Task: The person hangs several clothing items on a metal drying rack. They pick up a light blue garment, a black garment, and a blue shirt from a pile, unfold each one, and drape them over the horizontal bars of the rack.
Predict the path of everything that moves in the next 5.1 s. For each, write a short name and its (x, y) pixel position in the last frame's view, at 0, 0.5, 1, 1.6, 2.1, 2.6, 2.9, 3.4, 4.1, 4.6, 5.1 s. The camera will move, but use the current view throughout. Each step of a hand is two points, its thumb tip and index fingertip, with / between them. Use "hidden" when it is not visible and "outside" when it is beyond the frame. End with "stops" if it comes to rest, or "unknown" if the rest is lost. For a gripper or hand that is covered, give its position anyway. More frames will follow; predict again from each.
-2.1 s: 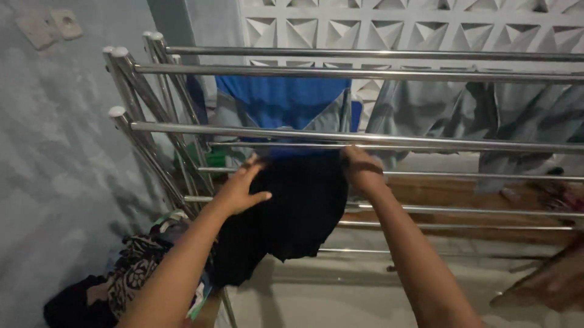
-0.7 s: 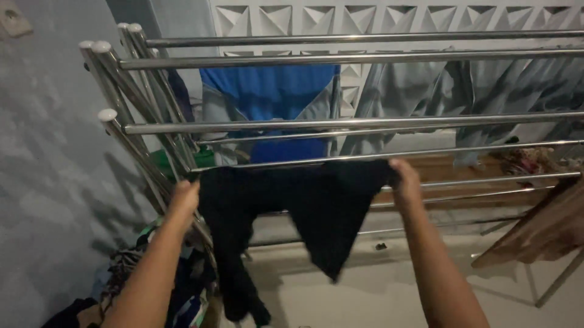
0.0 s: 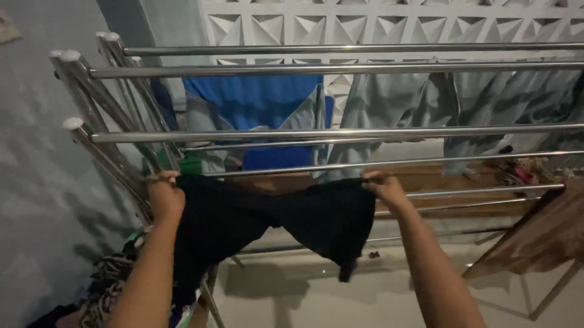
black garment: (269, 214) (287, 233) (282, 240) outside stops
navy-black garment with straps: (50, 317) (50, 317) (50, 317) (50, 317) (50, 317) (50, 317) outside (63, 302) outside (56, 240) outside
left hand: (172, 185)/(173, 180) (200, 195)/(184, 198) (192, 273)/(177, 248) outside outside outside outside outside outside outside (404, 311)/(430, 297)
right hand: (362, 184)/(365, 177) (358, 194)/(363, 202) (359, 189)/(361, 189) (173, 257)/(168, 253) outside outside outside (23, 244)/(22, 236) (75, 173)/(89, 148) (209, 216)/(217, 197) (444, 264)/(434, 237)

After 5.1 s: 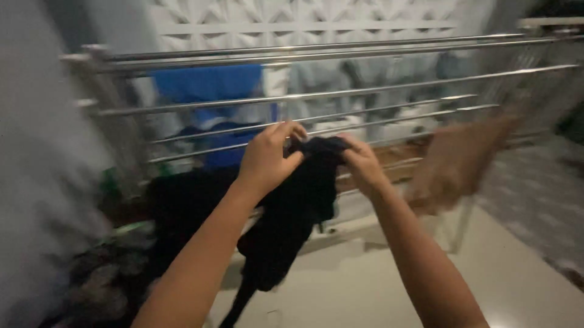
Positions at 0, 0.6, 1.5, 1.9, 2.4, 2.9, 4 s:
navy-black garment with straps: (292, 210) outside outside outside outside outside outside
left hand: (299, 156)/(306, 138) outside outside outside outside outside outside
right hand: (335, 154)/(327, 140) outside outside outside outside outside outside

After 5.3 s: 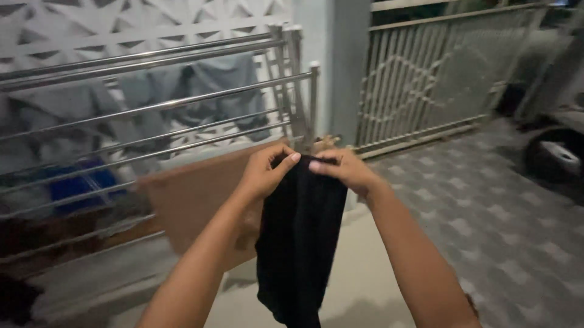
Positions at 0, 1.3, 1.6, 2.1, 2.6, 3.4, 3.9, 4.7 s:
navy-black garment with straps: (299, 237) (245, 141) (248, 126) (243, 131) (238, 128) (238, 134) (233, 135) (231, 141)
left hand: (299, 157)/(297, 160) (222, 70)/(221, 74) (214, 79)/(215, 82) (223, 80)/(222, 83) (215, 71)/(214, 76) (222, 79)/(223, 80) (222, 74)/(224, 76) (222, 73)/(221, 80)
right hand: (309, 168)/(310, 167) (227, 63)/(228, 64) (233, 63)/(231, 66) (228, 64)/(228, 67) (229, 66)/(231, 68) (231, 67)/(233, 69) (229, 67)/(230, 67) (225, 87)/(223, 81)

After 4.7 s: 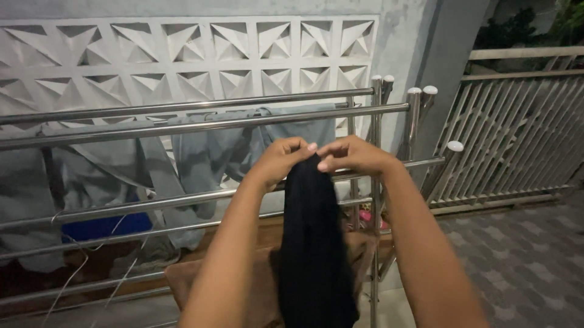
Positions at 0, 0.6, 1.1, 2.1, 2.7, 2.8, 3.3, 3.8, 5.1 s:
navy-black garment with straps: (316, 248) (321, 233) (334, 228) (318, 234) (326, 237) (325, 238) (322, 227) (316, 236) (320, 238)
left hand: (313, 145)/(309, 153) (311, 144)/(309, 150) (311, 150)/(314, 150) (313, 143)/(310, 145) (313, 141)/(313, 144) (314, 140)/(314, 143) (310, 141)/(308, 148) (304, 137)/(300, 144) (307, 140)/(308, 143)
right hand: (320, 170)/(315, 157) (341, 132)/(340, 134) (340, 126)/(337, 127) (322, 136)/(323, 135) (319, 141)/(321, 143) (318, 147)/(320, 149) (343, 115)/(338, 117) (316, 134)/(318, 135) (313, 148)/(314, 141)

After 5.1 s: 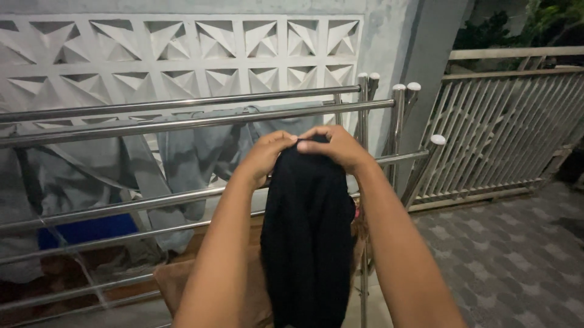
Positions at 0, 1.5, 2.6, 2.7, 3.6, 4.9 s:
navy-black garment with straps: (308, 235) (307, 231) (308, 233) (308, 231) (309, 231) (314, 224)
left hand: (293, 139)/(295, 142) (296, 141)/(296, 141) (295, 142)/(296, 142) (295, 143)/(296, 143) (295, 141)/(296, 141) (308, 144)/(300, 142)

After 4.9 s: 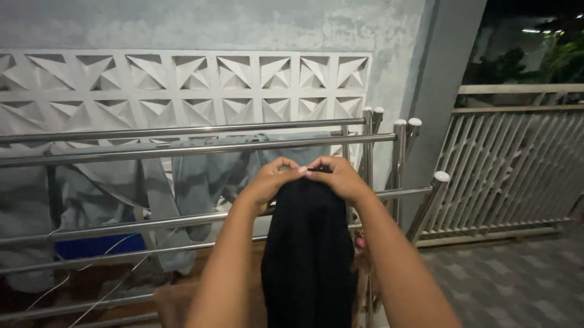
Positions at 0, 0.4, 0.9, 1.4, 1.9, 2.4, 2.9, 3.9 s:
navy-black garment with straps: (308, 252) (315, 252) (333, 242) (468, 268) (397, 297) (344, 302) (304, 309) (325, 243)
left hand: (305, 172)/(299, 170) (318, 192)/(300, 165) (313, 253)/(303, 211) (365, 221)/(362, 218) (402, 193)/(381, 184) (332, 215)/(327, 210) (316, 183)/(306, 167) (317, 153)/(312, 151)
right hand: (304, 175)/(304, 170) (305, 159)/(301, 170) (383, 136)/(366, 123) (572, 122)/(570, 109) (416, 219)/(417, 201) (402, 144)/(392, 142) (319, 195)/(322, 196) (332, 152)/(334, 146)

